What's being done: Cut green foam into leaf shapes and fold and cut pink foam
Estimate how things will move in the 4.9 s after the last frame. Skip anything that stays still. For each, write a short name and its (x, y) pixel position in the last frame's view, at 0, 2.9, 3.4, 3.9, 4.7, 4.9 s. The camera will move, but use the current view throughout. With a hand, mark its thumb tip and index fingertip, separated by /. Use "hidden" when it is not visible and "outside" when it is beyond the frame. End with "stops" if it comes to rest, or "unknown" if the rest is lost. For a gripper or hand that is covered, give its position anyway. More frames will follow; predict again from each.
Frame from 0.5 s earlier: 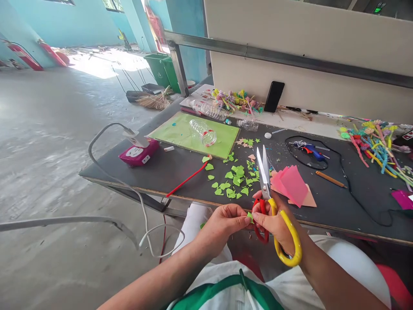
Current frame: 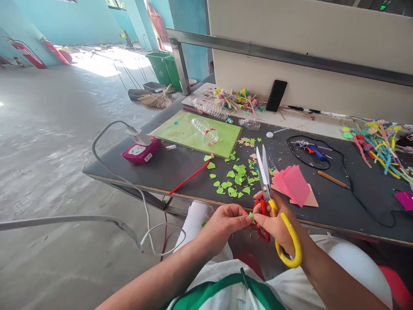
red and yellow handled scissors: (270, 205) hidden hidden (267, 186) (271, 198) (266, 201)
small green foam star: (252, 216) hidden hidden (252, 187) (244, 176) (242, 174)

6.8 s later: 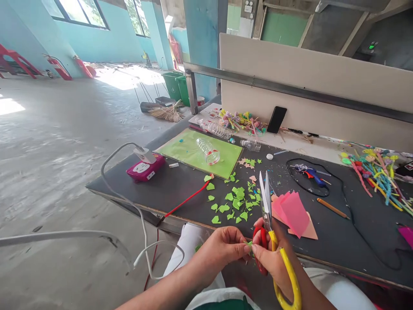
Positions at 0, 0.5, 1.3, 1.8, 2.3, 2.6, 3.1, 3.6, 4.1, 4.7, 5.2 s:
red and yellow handled scissors: (270, 231) (272, 230) (264, 234) (257, 245) (264, 232) (266, 231) (267, 228) (264, 231) (264, 229) (298, 217) (335, 218)
small green foam star: (250, 245) (249, 241) (233, 221) (224, 219) (244, 247) (245, 248) (245, 244) (246, 242) (246, 237) (246, 171) hidden
left hand: (253, 247)/(245, 249) (248, 245)/(241, 250) (234, 219)/(229, 226) (224, 216)/(218, 223) (245, 245)/(240, 250) (240, 236)/(241, 251) (245, 243)/(241, 249) (246, 242)/(242, 248) (245, 239)/(241, 248) (244, 172)/(244, 179) (252, 158)/(249, 155)
right hand: (250, 244)/(256, 227) (248, 242)/(259, 227) (255, 236)/(252, 238) (250, 249)/(245, 252) (243, 244)/(249, 230) (245, 245)/(251, 229) (252, 231)/(253, 225) (244, 246)/(251, 228) (244, 243)/(251, 227) (279, 224)/(283, 213) (317, 217)/(320, 209)

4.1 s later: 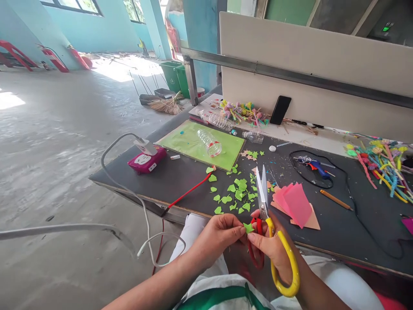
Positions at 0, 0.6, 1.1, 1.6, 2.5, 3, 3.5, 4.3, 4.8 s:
red and yellow handled scissors: (267, 220) (299, 208) (335, 209) (361, 205) (320, 200) (304, 203) (298, 197) (296, 213) (296, 213)
small green foam star: (248, 227) (248, 163) hidden hidden hidden hidden hidden hidden hidden
folded pink foam sheet: (294, 202) (294, 202) (294, 202) (294, 202) (285, 173) (266, 153) (245, 166) (304, 183) (310, 178)
left hand: (247, 229)/(244, 237) (247, 163)/(247, 170) (254, 150)/(251, 147) (256, 150)/(253, 146) (271, 159)/(269, 159) (253, 137)/(251, 134) (240, 144)/(239, 144) (266, 117)/(266, 118) (297, 204)/(300, 191)
right hand: (246, 233)/(254, 217) (282, 215)/(286, 204) (321, 208)/(324, 200) (347, 201)/(352, 195) (324, 207)/(322, 195) (307, 207)/(308, 191) (297, 194)/(299, 181) (312, 187)/(314, 178) (313, 188)/(317, 183)

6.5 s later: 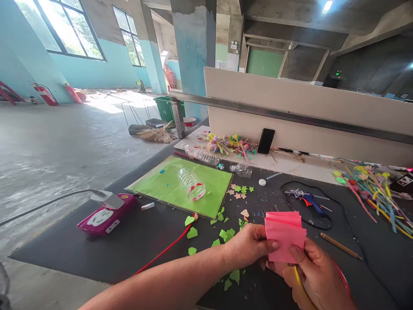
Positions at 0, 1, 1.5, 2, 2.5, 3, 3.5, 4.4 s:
folded pink foam sheet: (285, 237) hidden hidden (292, 259) (288, 255) (271, 218) (265, 202) (281, 219)
small peach foam star: hidden (242, 196) (242, 196) (242, 196) (241, 199) (291, 202) (306, 251) (295, 250)
right hand: (291, 244)/(283, 237) (255, 198)/(241, 196) (257, 196)/(247, 194) (246, 199)/(243, 198) (246, 200)/(245, 199) (292, 200)/(294, 195) (305, 241)/(309, 241) (291, 245)/(295, 243)

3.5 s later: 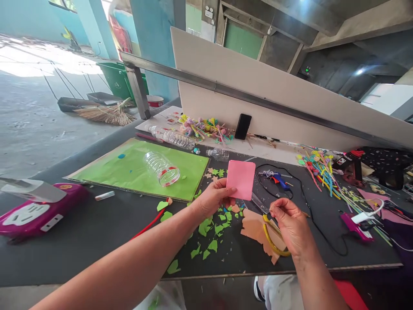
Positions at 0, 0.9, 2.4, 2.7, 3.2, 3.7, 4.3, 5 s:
folded pink foam sheet: (240, 180) (253, 193) (267, 193) (263, 192) (257, 197) (258, 199) (263, 199) (260, 197)
small peach foam star: (272, 213) (264, 213) (264, 217) (261, 211) (258, 215) (258, 217) (258, 217) (256, 214)
left hand: (239, 189)/(236, 190) (249, 206)/(247, 203) (259, 215)/(261, 210) (261, 207)/(261, 212) (259, 215)/(257, 218) (258, 216)/(257, 219) (255, 210)/(260, 220) (256, 217)/(257, 224)
right hand: (272, 207)/(275, 207) (261, 212)/(265, 211) (264, 209)/(264, 209) (260, 209)/(260, 203) (267, 208)/(262, 210) (265, 211)/(260, 215) (260, 214)/(258, 217) (272, 214)/(264, 221)

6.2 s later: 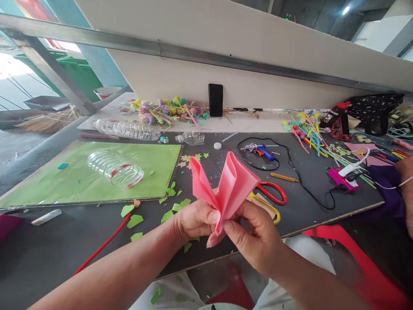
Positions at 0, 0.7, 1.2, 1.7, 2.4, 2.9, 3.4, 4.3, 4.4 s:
red and yellow handled scissors: (258, 195) (258, 195) (258, 195) (250, 195) stops
folded pink foam sheet: (223, 189) (237, 173) (231, 169) (217, 161) (215, 161) (211, 164) (208, 160) (209, 160) (217, 165)
small peach foam star: hidden (232, 193) (219, 229) (219, 229) (219, 229) (220, 233) hidden hidden hidden
left hand: (219, 215)/(219, 234) (227, 192)/(229, 195) (222, 186)/(224, 188) (213, 180)/(211, 175) (209, 176)/(210, 178) (211, 181)/(212, 176) (208, 177)/(214, 176) (211, 177)/(214, 178) (216, 182)/(219, 181)
right hand: (224, 224)/(224, 233) (243, 191)/(241, 204) (234, 196)/(232, 195) (256, 191)/(251, 190) (233, 220)/(225, 225) (234, 228)/(228, 232) (238, 234)/(221, 234) (241, 240)/(233, 243) (242, 227)/(239, 229)

